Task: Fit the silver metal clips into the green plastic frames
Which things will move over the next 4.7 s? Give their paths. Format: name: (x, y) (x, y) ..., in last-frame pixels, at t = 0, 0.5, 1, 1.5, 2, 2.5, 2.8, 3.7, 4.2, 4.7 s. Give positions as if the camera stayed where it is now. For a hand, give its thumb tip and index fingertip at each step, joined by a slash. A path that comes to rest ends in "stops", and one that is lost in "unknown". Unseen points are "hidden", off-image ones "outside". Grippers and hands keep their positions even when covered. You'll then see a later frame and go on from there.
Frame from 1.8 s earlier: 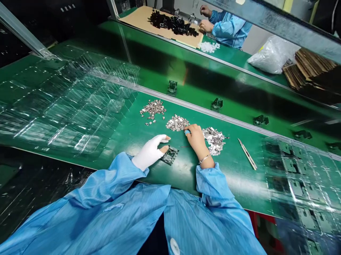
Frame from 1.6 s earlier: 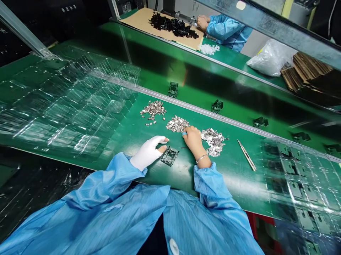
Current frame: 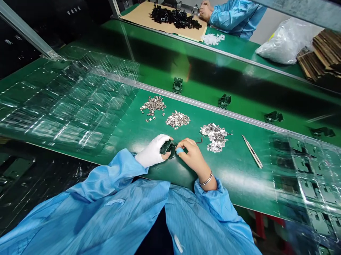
green plastic frame: (168, 149) (169, 150) (167, 152) (165, 155) (169, 145) (168, 147) (169, 148) (169, 147) (171, 148) (172, 150)
black L-shaped hex key: (198, 142) (198, 142) (198, 142) (198, 142) (183, 142) (176, 143) (176, 144) (178, 137) (191, 141) (191, 141)
left hand: (169, 152)/(172, 141) (170, 154)/(173, 142) (168, 147)/(169, 146) (166, 147)/(166, 149) (164, 151)/(166, 136) (164, 152)/(166, 139) (163, 153)/(166, 139) (166, 152)/(166, 139) (169, 153)/(170, 137) (170, 156)/(172, 141)
right hand: (180, 150)/(177, 151) (180, 149)/(177, 150) (177, 151)/(171, 150) (174, 151)/(168, 151) (188, 146)/(183, 143) (184, 148)/(178, 146) (184, 149)/(178, 149) (184, 143)/(179, 141) (174, 158)/(170, 154) (215, 148)/(211, 146)

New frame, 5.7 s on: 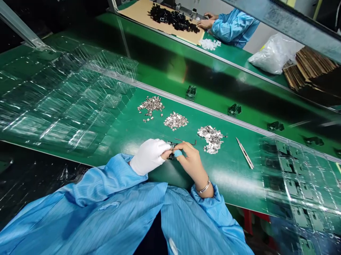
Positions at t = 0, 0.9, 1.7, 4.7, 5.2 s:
green plastic frame: (172, 152) (170, 154) (170, 150) (158, 78) (158, 78)
left hand: (169, 148)/(168, 149) (170, 143)/(173, 144) (161, 136)/(161, 133) unknown
right hand: (178, 152)/(173, 151) (176, 147)/(173, 146) (172, 156)/(174, 140) (169, 151)/(167, 143) (174, 151)/(172, 145)

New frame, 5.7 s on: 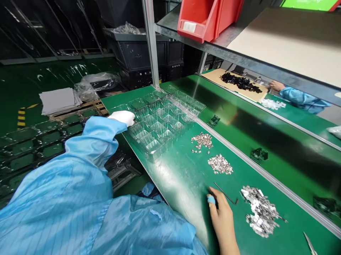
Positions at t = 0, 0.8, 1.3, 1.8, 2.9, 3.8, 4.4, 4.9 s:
green plastic frame: hidden (197, 181) (210, 191) (214, 191) (210, 193) (208, 193) (209, 194) (204, 188)
right hand: (211, 199)/(208, 190) (203, 188)/(201, 174) (224, 201)/(221, 181) (220, 205)/(218, 191) (219, 201)/(216, 199) (216, 201)/(213, 197) (223, 198)/(222, 191) (217, 175)/(214, 172)

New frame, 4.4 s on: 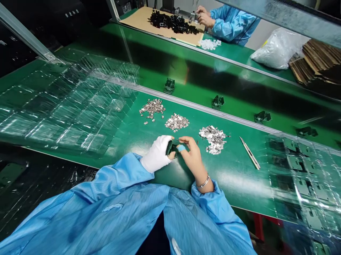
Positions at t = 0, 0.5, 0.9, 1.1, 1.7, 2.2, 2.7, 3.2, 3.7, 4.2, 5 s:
green plastic frame: (172, 149) (166, 148) (160, 148) (160, 148) (165, 148) (166, 149) (166, 156) (169, 152) (172, 150) (167, 149) (168, 148)
black L-shaped hex key: (188, 144) (188, 144) (188, 144) (188, 144) (188, 144) (188, 144) (188, 144) (188, 144) (180, 143) (175, 145) (178, 143)
left hand: (171, 151)/(173, 140) (163, 145)/(162, 135) (162, 145)/(162, 151) (162, 148)/(159, 152) (167, 151)/(168, 140) (167, 153)/(169, 142) (165, 147)/(167, 148) (168, 145)/(170, 137) (167, 157)/(168, 140) (164, 154)/(166, 140) (165, 155)/(167, 141)
right hand: (183, 146)/(180, 142) (177, 131)/(174, 130) (167, 147)/(160, 148) (166, 149)/(161, 151) (176, 147)/(173, 148) (176, 148)/(172, 147) (173, 151)/(169, 148) (179, 147)/(176, 145) (189, 143)/(184, 142) (182, 149)/(177, 149) (183, 149)/(178, 148)

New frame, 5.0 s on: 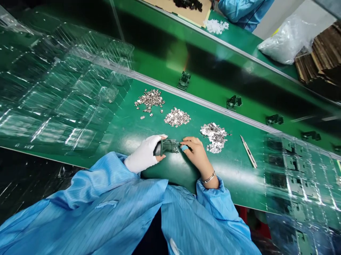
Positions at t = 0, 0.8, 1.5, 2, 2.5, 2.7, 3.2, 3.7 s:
green plastic frame: (168, 147) (171, 148) (176, 151) (171, 149) (169, 150) (169, 151) (171, 151) (176, 128)
black L-shaped hex key: (180, 144) (197, 144) stops
left hand: (164, 154)/(166, 139) (168, 154)/(171, 138) (175, 151)/(169, 154) (169, 143)/(174, 138) (170, 145)/(175, 141) (172, 143)/(175, 142) (167, 139)/(165, 129) (175, 133)/(175, 121)
right hand: (183, 147)/(178, 146) (211, 140)/(206, 137) (180, 155)/(174, 157) (182, 147)/(177, 145) (176, 147)/(173, 145) (177, 148)/(173, 145) (181, 146)/(179, 137) (185, 144)/(189, 130)

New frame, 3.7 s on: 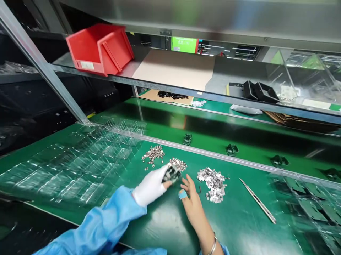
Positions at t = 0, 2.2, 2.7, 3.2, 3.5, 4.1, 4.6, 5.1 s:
green plastic frame: (172, 175) hidden hidden (161, 134) stops
green plastic frame: hidden hidden hidden (163, 203) (164, 203) (165, 196) stops
right hand: (181, 191)/(184, 176) (173, 196)/(174, 189) (176, 193)/(178, 184) (159, 218)/(164, 192) (169, 210)/(167, 190) (177, 198)/(174, 185) (180, 199)/(174, 186) (177, 198)/(172, 188)

